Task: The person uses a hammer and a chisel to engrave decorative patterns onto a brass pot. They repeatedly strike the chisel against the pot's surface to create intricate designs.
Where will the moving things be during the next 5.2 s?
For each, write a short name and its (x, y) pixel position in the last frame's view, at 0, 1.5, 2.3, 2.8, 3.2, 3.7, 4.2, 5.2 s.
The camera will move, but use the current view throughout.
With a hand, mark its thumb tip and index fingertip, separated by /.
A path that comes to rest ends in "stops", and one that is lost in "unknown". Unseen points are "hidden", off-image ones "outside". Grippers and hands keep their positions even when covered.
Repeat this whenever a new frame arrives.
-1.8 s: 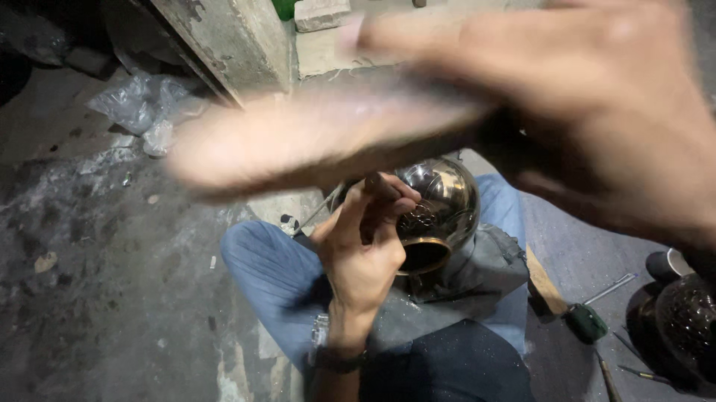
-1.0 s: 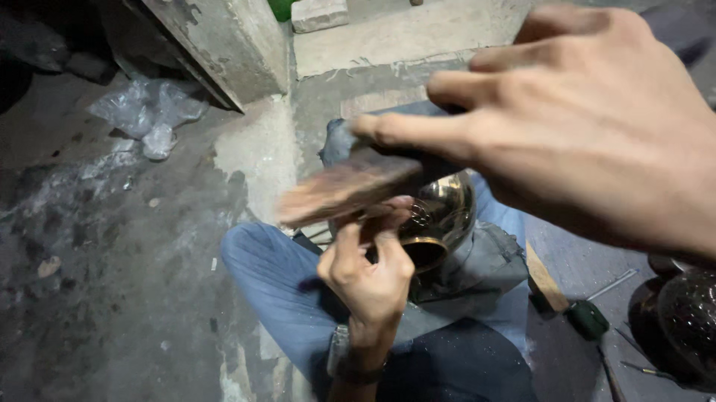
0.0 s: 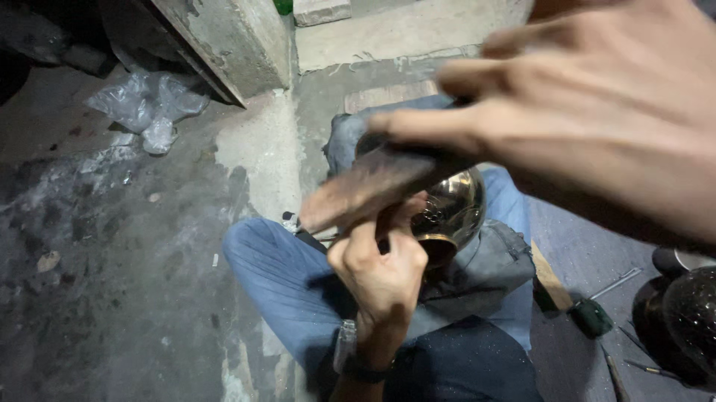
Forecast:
wooden stick mallet: (442, 151) (523, 228) (522, 231) (559, 263) (552, 262) (570, 215) (574, 178) (589, 190)
metal chisel: hidden (316, 178) (319, 197) (294, 194) (382, 216) (454, 218) (455, 224) (464, 219)
dark engraved brass pot: (420, 203) (410, 216) stops
left hand: (401, 202)/(398, 192) (324, 176)/(313, 170) (324, 196)/(315, 192) (307, 196)/(294, 188) (397, 225)/(390, 196) (442, 234)/(457, 208) (426, 229)/(447, 220) (442, 229)/(472, 208)
right hand: (458, 113)/(340, 100) (483, 237)/(509, 198) (485, 239)/(503, 203) (512, 252)/(532, 227) (507, 252)/(517, 244) (533, 216)/(536, 205) (538, 226)/(534, 174) (544, 210)/(546, 177)

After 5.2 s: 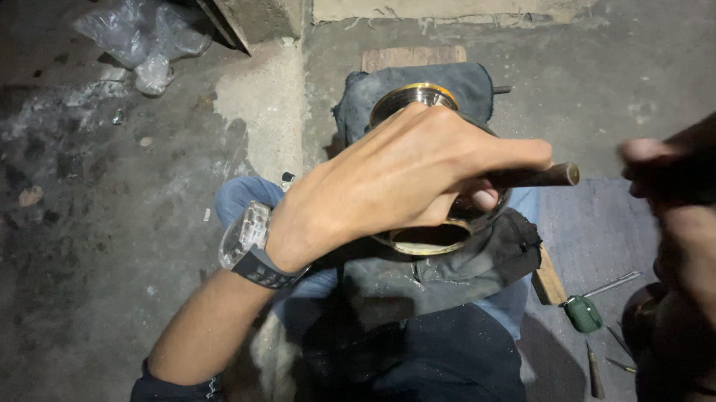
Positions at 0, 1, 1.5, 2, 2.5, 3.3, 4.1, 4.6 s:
wooden stick mallet: (691, 162) (576, 103) (522, 127) (499, 117) (609, 92) (669, 179) (660, 158) outside
metal chisel: (524, 178) hidden hidden hidden hidden (505, 153) (510, 153) (436, 78)
left hand: (485, 188)/(540, 161) (432, 188)/(435, 167) (424, 185)/(413, 180) (407, 164)/(403, 151) (434, 151)/(452, 127) (465, 164)/(538, 130) (462, 148)/(544, 122) (431, 92)/(470, 29)
right hand: (613, 185)/(629, 139) (547, 116)/(498, 53) (518, 90)/(412, 51) (572, 72)/(457, 56) (575, 95)/(542, 41) (601, 184)/(638, 119) (615, 185)/(597, 151) (623, 109)/(650, 56)

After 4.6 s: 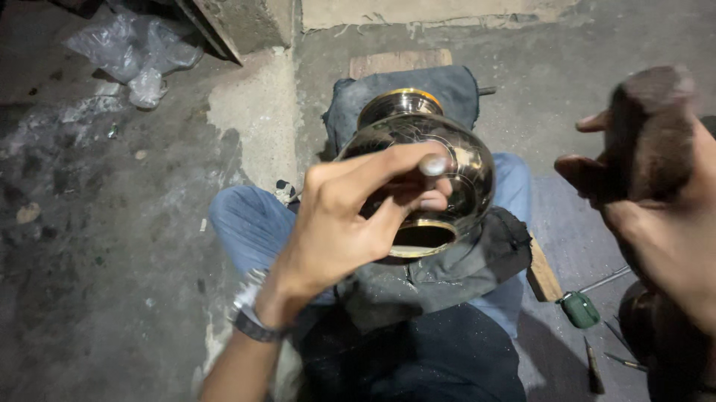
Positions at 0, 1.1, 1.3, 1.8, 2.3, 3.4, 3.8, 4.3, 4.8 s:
wooden stick mallet: (647, 151) (470, 152) (458, 127) (457, 161) (659, 123) (632, 192) (593, 248) (578, 280) (662, 218)
metal chisel: (425, 174) (382, 192) (376, 194) (415, 180) (463, 163) (436, 176) (408, 172) (428, 194) (520, 202)
left hand: (422, 180)/(448, 145) (394, 196)/(393, 187) (405, 189)/(389, 183) (397, 188)/(400, 174) (425, 175)/(468, 153) (384, 170)/(468, 150) (360, 167)/(439, 151) (405, 173)/(460, 124) (422, 209)/(531, 169)
right hand: (578, 176)/(597, 135) (524, 113)/(413, 85) (530, 103)/(415, 72) (562, 103)/(445, 84) (576, 141)/(578, 78) (552, 172)/(570, 134) (540, 216)/(605, 184) (536, 249)/(566, 240) (633, 208)/(709, 153)

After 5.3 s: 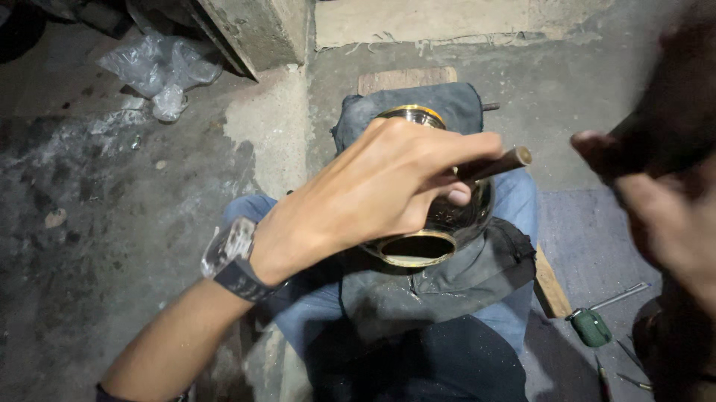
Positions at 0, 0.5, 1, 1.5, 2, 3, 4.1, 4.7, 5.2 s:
wooden stick mallet: (677, 117) (666, 113) (654, 118) (603, 130) (625, 36) (615, 42) outside (697, 184) (647, 199)
metal chisel: (488, 169) (475, 160) (479, 166) (429, 149) (420, 152) (450, 141) (474, 145) (526, 183) (531, 200)
left hand: (460, 188)/(494, 151) (457, 185)/(477, 148) (463, 178)/(484, 158) (420, 160)/(452, 142) (415, 170)/(418, 142) (420, 171)/(453, 137) (442, 165)/(471, 131) (451, 187)/(517, 161) (465, 201)/(550, 176)
right hand: (605, 174)/(622, 113) (606, 147)/(594, 130) (596, 175)/(592, 98) (605, 152)/(593, 83) (584, 123)/(553, 46) (573, 120)/(511, 8) (616, 137)/(618, 81) (614, 192)/(629, 133) (627, 202)/(654, 174)

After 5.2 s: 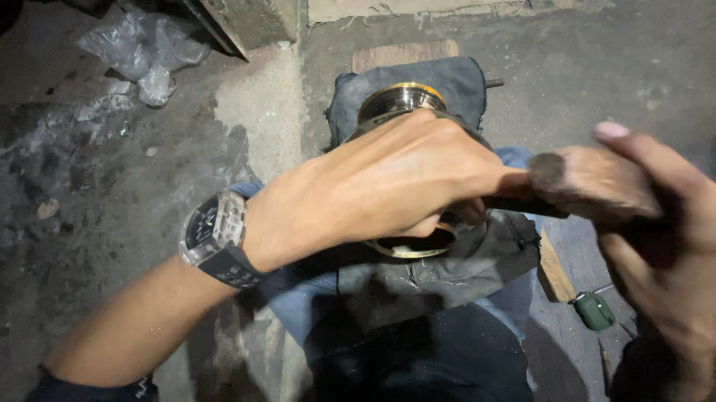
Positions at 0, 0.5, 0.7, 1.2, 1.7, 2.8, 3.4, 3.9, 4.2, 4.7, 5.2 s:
wooden stick mallet: (626, 195) (626, 222) (636, 230) (623, 263) (653, 272) (543, 139) (551, 209) (609, 205) (632, 184) (593, 190) (647, 203)
metal chisel: (517, 204) (538, 223) (546, 233) (547, 239) (551, 230) (313, 91) (478, 175) (499, 189) (500, 182) (501, 189) (486, 183)
left hand: (459, 203)/(534, 184) (501, 217)/(570, 220) (504, 215)/(584, 215) (520, 212)/(573, 219) (494, 206)/(554, 210) (333, 96)/(322, 78) (445, 185)/(496, 148) (455, 193)/(524, 159) (465, 192)/(525, 163) (447, 194)/(518, 163) (445, 192)/(508, 163)
right hand: (609, 198)/(634, 172) (552, 229)/(597, 194) (557, 224)/(589, 203) (579, 241)/(653, 235) (600, 239)/(637, 234) (501, 187)/(524, 153) (499, 216)/(529, 196) (573, 209)/(625, 172) (567, 202)/(643, 148) (581, 217)/(612, 169) (591, 224)/(603, 181)

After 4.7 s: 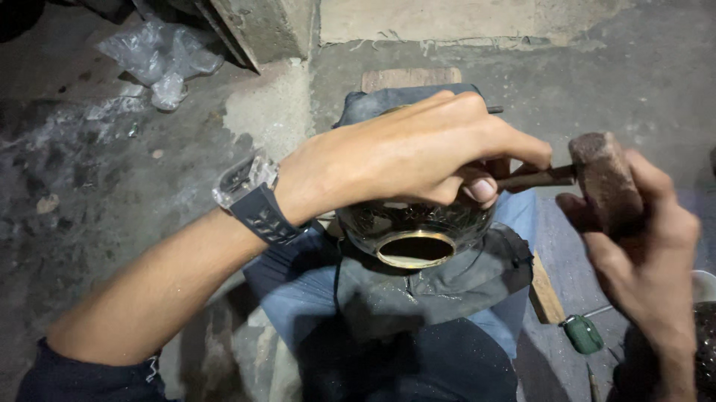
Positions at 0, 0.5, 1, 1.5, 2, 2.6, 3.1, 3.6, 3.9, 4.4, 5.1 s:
wooden stick mallet: (610, 192) (662, 207) (621, 194) (657, 159) (611, 174) (603, 264) (706, 135) (622, 138) (631, 111) (608, 85) (695, 78)
metal chisel: (528, 180) (515, 172) (506, 176) (498, 174) (469, 134) (482, 95) (514, 101) (509, 126) (520, 125) (530, 124) (526, 140)
left hand: (473, 184)/(546, 154) (473, 181)/(538, 152) (471, 190)/(514, 162) (457, 181)/(494, 162) (439, 156)/(465, 122) (482, 133)/(496, 96) (499, 134)/(521, 92) (491, 156)/(515, 110) (497, 159)/(519, 106) (506, 157)/(533, 99) (504, 169)/(522, 127)
right hand: (596, 219)/(628, 171) (605, 227)/(618, 185) (595, 215)/(617, 174) (592, 193)/(604, 146) (616, 205)/(614, 112) (564, 269)/(581, 256) (617, 194)/(655, 164) (552, 198)/(572, 172) (608, 162)/(632, 117) (655, 147)/(674, 44) (631, 157)/(634, 75)

